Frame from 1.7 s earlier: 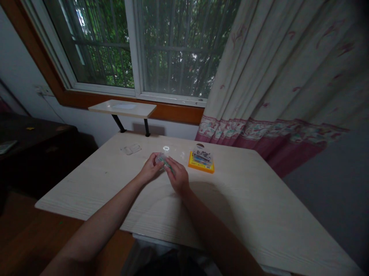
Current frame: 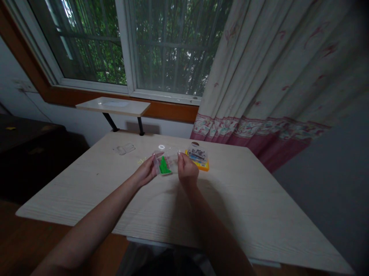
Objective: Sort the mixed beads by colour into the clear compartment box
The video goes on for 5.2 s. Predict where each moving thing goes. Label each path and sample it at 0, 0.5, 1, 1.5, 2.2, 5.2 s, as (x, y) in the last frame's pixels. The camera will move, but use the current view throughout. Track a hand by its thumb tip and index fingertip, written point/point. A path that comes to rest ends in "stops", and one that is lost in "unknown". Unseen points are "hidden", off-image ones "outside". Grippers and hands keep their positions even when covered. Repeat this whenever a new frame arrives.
clear hinged box for green beads: (167, 163) (166, 163) (145, 149) (142, 151) (148, 153) (128, 148)
left hand: (156, 154)/(164, 154) (157, 154)/(162, 154) (137, 147)/(137, 143) (138, 154)/(135, 143) (141, 158)/(140, 144) (123, 150)/(113, 146)
right hand: (180, 155)/(178, 155) (177, 158)/(173, 156) (171, 162)/(171, 157) (171, 162)/(170, 158) (171, 162)/(169, 158) (178, 160)/(176, 154)

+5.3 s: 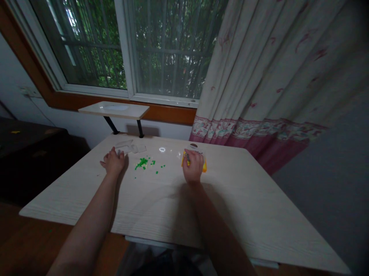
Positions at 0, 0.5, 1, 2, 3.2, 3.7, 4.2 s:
clear hinged box for brown beads: (195, 153) (193, 156) (161, 165) (156, 163) (155, 164) (158, 162) (158, 165)
left hand: (124, 152)/(114, 149) (143, 155)/(142, 145) (156, 163)/(157, 152) (157, 167)/(156, 150) (157, 166)/(158, 153) (154, 160)/(157, 152) (158, 163)/(162, 158)
right hand: (186, 157)/(185, 151) (190, 157)/(196, 150) (159, 170)/(163, 161) (162, 168)/(161, 164) (162, 167)/(163, 170) (159, 167)/(161, 156) (162, 167)/(161, 161)

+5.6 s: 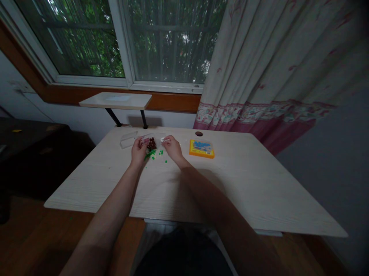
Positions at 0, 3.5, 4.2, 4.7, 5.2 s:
clear hinged box for brown beads: (155, 142) (111, 144) (109, 141) (107, 142) (112, 139)
left hand: (148, 143)/(144, 138) (117, 146)/(103, 146) (120, 149)/(108, 139) (120, 149)/(109, 141) (115, 145)/(115, 139)
right hand: (165, 143)/(164, 141) (185, 136)/(180, 134) (203, 150)/(204, 140) (202, 151)/(203, 141) (195, 151)/(194, 139)

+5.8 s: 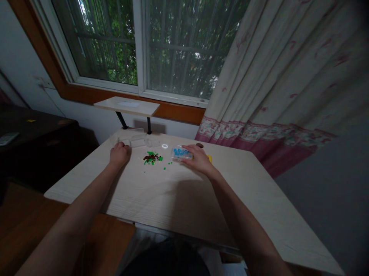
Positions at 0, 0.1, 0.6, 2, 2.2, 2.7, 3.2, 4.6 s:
clear hinged box for blue beads: (182, 154) (178, 153) (153, 149) (153, 152) (155, 152) (153, 149) stops
left hand: (127, 151)/(128, 148) (128, 151)/(128, 146) (148, 146)/(152, 142) (156, 154)/(151, 148) (153, 150)/(151, 145) (148, 149)/(148, 143) (149, 153)/(149, 143) (144, 146)/(144, 146)
right hand: (181, 160)/(182, 147) (177, 157)/(178, 145) (156, 151)/(154, 144) (160, 155)/(159, 151) (163, 151)/(161, 145) (166, 152)/(164, 151) (166, 155)/(164, 155) (169, 152)/(167, 149)

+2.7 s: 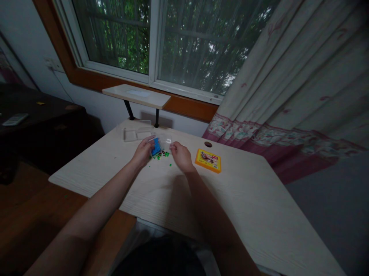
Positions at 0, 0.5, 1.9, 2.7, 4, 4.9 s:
clear hinged box for blue beads: (161, 143) (163, 143) (162, 142) (138, 134) stops
yellow hinged plastic case: (208, 160) (208, 160) (208, 160) (208, 160) (192, 152) (153, 146)
left hand: (155, 143)/(155, 137) (156, 147)/(156, 137) (151, 140)/(150, 139) (135, 138)/(136, 140) (162, 150)/(161, 150) (149, 135)/(158, 138)
right hand: (173, 148)/(171, 147) (172, 150)/(170, 150) (176, 148)/(175, 144) (175, 149)/(172, 146) (186, 160)/(192, 143) (160, 141)/(163, 142)

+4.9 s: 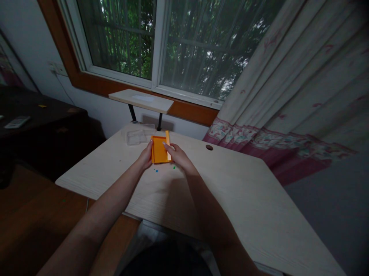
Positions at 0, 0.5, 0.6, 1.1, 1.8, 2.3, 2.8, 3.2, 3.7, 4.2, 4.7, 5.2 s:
yellow hinged plastic case: (161, 150) (162, 146) (164, 145) (166, 146) (164, 150) (172, 143) (176, 141) (183, 141) (192, 141) (179, 134) (173, 137) hidden
left hand: (154, 139)/(162, 142) (157, 145)/(156, 139) (155, 146)/(154, 138) (153, 146)/(153, 141) (153, 145)/(152, 144) (154, 143)/(153, 138) (157, 144)/(154, 139) (167, 146)/(164, 143) (171, 150)/(168, 148) (133, 148)/(135, 145) stops
right hand: (165, 145)/(167, 145) (171, 144)/(168, 147) (175, 146)/(173, 147) (176, 154)/(177, 152) (181, 161)/(175, 154) (183, 154)/(182, 152) (190, 147)/(190, 143) (199, 138)/(198, 135) (208, 139)/(207, 138) (192, 136)/(191, 134) (185, 137)/(185, 137) unknown

